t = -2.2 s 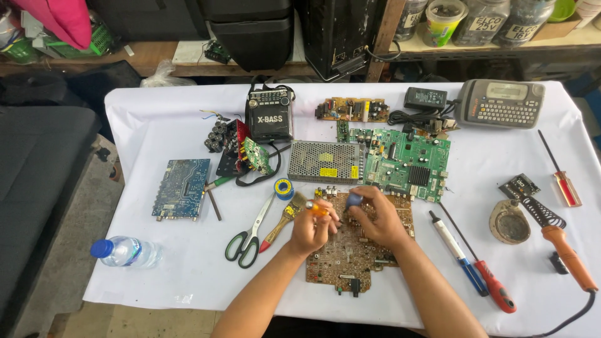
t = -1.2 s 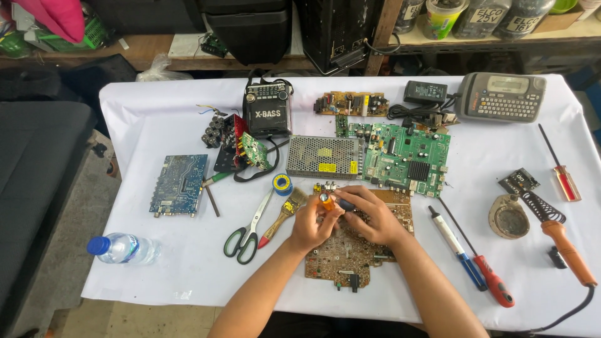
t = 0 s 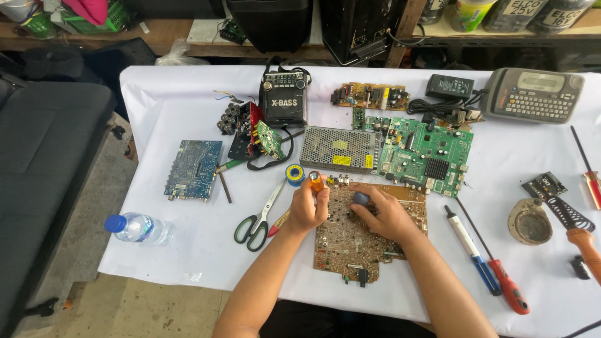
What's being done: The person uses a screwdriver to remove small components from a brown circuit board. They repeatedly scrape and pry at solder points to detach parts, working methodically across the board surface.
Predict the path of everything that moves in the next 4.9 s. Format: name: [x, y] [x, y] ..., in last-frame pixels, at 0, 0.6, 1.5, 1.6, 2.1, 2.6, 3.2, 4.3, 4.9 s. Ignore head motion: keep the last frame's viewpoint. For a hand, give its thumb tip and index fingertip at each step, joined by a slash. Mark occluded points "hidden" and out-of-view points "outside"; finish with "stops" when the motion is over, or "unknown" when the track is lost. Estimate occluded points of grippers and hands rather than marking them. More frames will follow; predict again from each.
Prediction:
orange-handled screwdriver: [318, 186] [315, 188] [319, 190] [319, 190] [324, 193] [327, 194] [331, 195] [324, 192] [325, 193]
blue-handled screwdriver: [360, 199] [366, 199] [363, 196] [363, 199] [375, 195] [385, 188] [392, 190] [390, 190] [372, 197]
left hand: [326, 191]/[327, 180] [323, 189]/[325, 179] [326, 191]/[324, 176] [326, 191]/[325, 177] [331, 194]/[329, 181] [335, 198]/[335, 185] [339, 197]/[338, 182] [332, 194]/[331, 179] [334, 193]/[334, 183]
right hand: [353, 207]/[351, 189] [360, 205]/[367, 192] [359, 198]/[361, 192] [357, 202]/[360, 194] [368, 198]/[373, 190] [376, 192]/[384, 182] [388, 195]/[390, 187] [384, 193]/[386, 188] [363, 199]/[370, 192]

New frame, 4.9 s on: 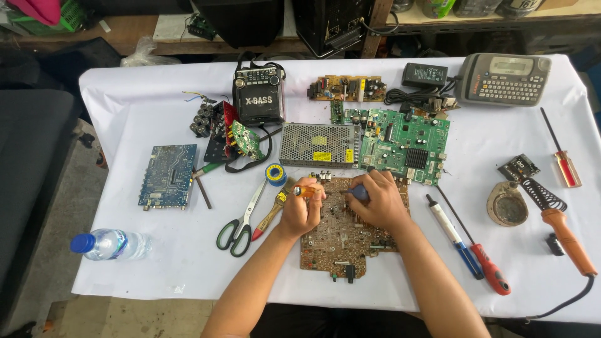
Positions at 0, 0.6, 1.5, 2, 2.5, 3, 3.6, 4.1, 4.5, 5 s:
orange-handled screwdriver: [309, 192] [308, 192] [306, 194] [307, 197] [302, 195] [300, 197] [302, 200] [296, 199] [297, 201] [299, 195]
blue-handled screwdriver: [357, 192] [356, 193] [356, 194] [356, 194] [353, 195] [354, 198] [351, 199] [351, 201] [351, 200] [347, 206]
left hand: [319, 192]/[317, 182] [317, 192]/[315, 180] [315, 194]/[314, 181] [314, 197]/[313, 182] [311, 195]/[309, 182] [310, 198]/[308, 183] [313, 199]/[312, 184] [308, 196]/[304, 182] [311, 197]/[311, 185] [309, 195]/[311, 183]
right hand: [348, 196]/[354, 188] [348, 197]/[355, 190] [348, 197]/[353, 191] [346, 197]/[353, 191] [345, 198]/[351, 192] [346, 201]/[352, 194] [342, 203]/[349, 196] [343, 204]/[349, 197] [342, 203]/[348, 197] [340, 210]/[343, 203]

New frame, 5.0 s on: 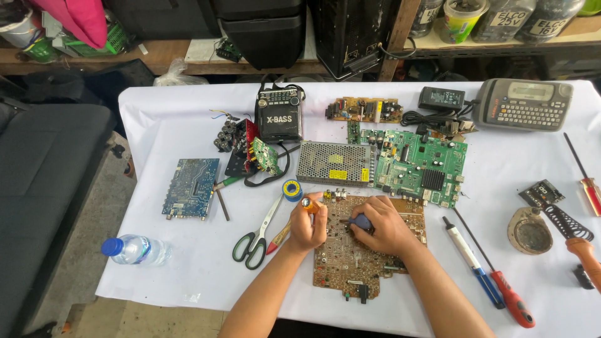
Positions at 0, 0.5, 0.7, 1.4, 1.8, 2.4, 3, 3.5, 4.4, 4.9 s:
blue-handled screwdriver: [359, 222] [359, 220] [359, 221] [355, 229] [357, 229] [358, 230] [362, 230] [362, 229] [357, 234] [358, 235]
left hand: [322, 208]/[325, 197] [325, 208]/[328, 195] [326, 209]/[328, 197] [326, 211]/[329, 188] [324, 209]/[327, 190] [324, 208]/[329, 191] [325, 211]/[330, 194] [324, 212]/[331, 196] [329, 217]/[337, 201] [328, 217]/[335, 201]
right hand: [352, 225]/[355, 218] [352, 223]/[356, 217] [352, 224]/[357, 217] [349, 233]/[351, 227] [350, 234]/[352, 226] [351, 235]/[353, 227] [354, 236]/[355, 228] [355, 235]/[356, 226] [349, 243]/[349, 234] [351, 244]/[351, 235]

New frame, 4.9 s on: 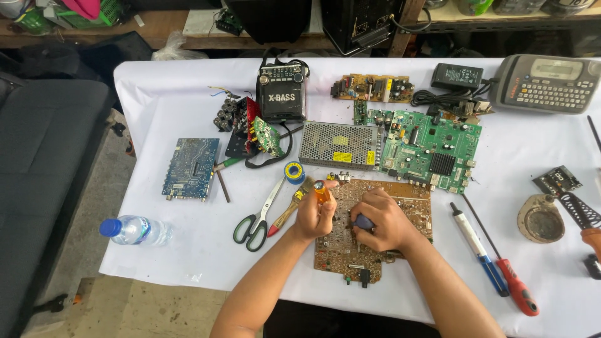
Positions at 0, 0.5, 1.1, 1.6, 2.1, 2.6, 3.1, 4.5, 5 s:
orange-handled screwdriver: [323, 195] [324, 198] [321, 200] [337, 210] stops
blue-handled screwdriver: [361, 222] [366, 215] [363, 215] [377, 211] [377, 208] stops
left hand: [330, 202]/[338, 186] [332, 205]/[339, 187] [330, 203]/[334, 186] [346, 215]/[349, 202] stops
right hand: [353, 230]/[353, 222] [357, 219]/[358, 212] [353, 220]/[356, 212] [369, 217]/[370, 211] [369, 216]/[371, 209] [374, 216]/[373, 210] stops

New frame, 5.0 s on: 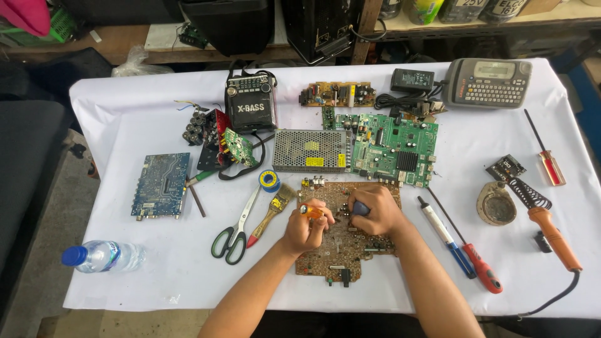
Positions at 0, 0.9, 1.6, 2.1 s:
orange-handled screwdriver: [315, 213] [296, 213] [289, 272] [286, 268]
left hand: [326, 216]/[326, 207] [303, 220]/[306, 205] [304, 290]/[296, 283] [302, 323]/[290, 278]
right hand: [354, 217]/[353, 213] [360, 210]/[363, 204] stops

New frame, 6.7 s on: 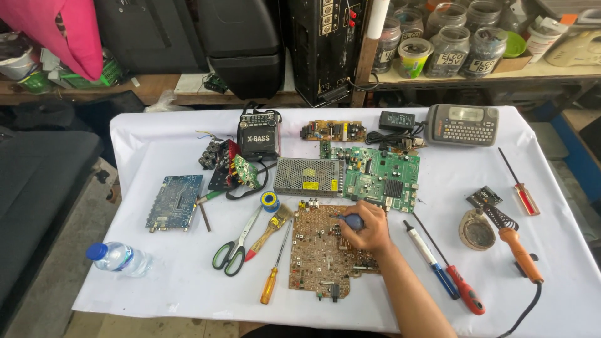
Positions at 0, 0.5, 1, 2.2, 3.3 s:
orange-handled screwdriver: [276, 266] [276, 266] [276, 266] [264, 261] [294, 204]

